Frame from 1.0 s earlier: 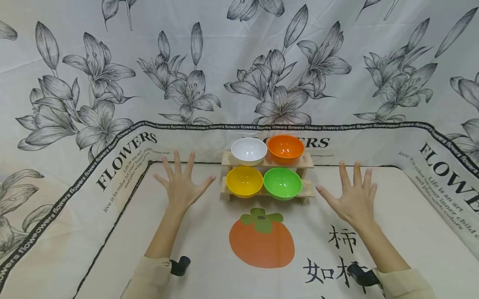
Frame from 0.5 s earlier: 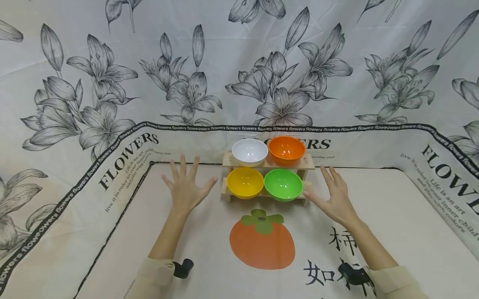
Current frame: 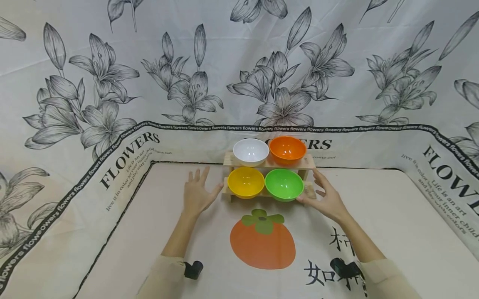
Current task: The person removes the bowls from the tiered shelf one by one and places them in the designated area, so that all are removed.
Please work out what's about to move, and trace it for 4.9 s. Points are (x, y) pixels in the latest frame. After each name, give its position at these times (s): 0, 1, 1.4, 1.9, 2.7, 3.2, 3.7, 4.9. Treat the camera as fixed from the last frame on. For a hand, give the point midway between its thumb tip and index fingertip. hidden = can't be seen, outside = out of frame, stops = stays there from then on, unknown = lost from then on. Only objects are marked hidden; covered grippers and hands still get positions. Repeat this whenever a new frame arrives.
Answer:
green bowl: (284, 184) (284, 184) (284, 184) (284, 184) (290, 190) (284, 209) (266, 222) (239, 221)
left hand: (223, 174) (235, 186) stops
right hand: (314, 182) (299, 186) (298, 188) (297, 189) (303, 196) (299, 213) (282, 225) (254, 223)

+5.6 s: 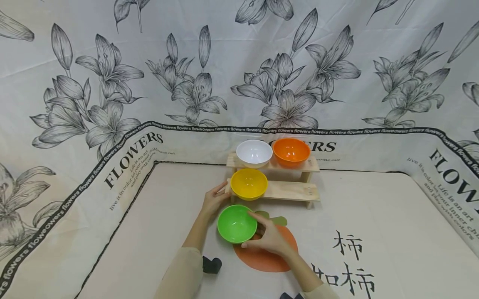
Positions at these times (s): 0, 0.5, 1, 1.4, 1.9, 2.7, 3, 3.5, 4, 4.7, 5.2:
yellow bowl: (249, 184) (249, 184) (249, 184) (249, 184) (249, 184) (250, 184) (249, 184) (252, 185) (260, 192) (274, 206) (277, 214)
right hand: (253, 225) (254, 224) (274, 202) (277, 188) (274, 185) (264, 186) (265, 185) (268, 187) (275, 195) (289, 208) (292, 217)

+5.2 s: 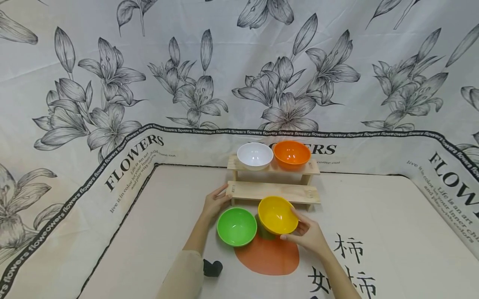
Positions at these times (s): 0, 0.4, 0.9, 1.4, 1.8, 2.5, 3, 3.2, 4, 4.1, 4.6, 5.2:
yellow bowl: (278, 216) (279, 221) (278, 226) stops
right hand: (293, 219) (294, 223) (293, 229) (292, 229) (292, 230) (299, 221) (312, 184) (316, 170) (310, 156) (309, 156) (306, 156) (311, 162)

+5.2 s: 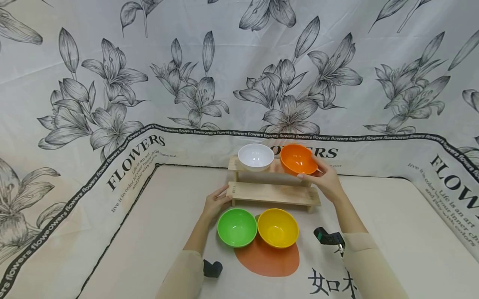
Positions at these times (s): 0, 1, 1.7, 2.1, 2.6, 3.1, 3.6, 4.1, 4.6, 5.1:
orange bowl: (299, 160) (318, 185) (321, 207) (321, 216) (323, 224) (322, 227) (321, 229) (315, 229) stops
right hand: (312, 163) (332, 191) (335, 211) (335, 219) (337, 226) (335, 230) (333, 233) (337, 213) (324, 189) (306, 169)

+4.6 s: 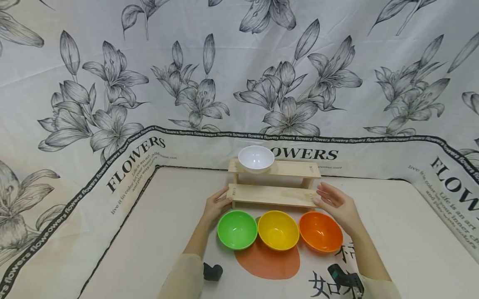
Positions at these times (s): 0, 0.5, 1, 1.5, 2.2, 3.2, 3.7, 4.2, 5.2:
white bowl: (256, 159) (256, 159) (256, 159) (256, 159) (258, 159) (283, 168) (307, 181) (332, 197) (360, 221)
right hand: (325, 191) (307, 171) (292, 164) (278, 162) (274, 162) (299, 173) (322, 186) (348, 204) (377, 230)

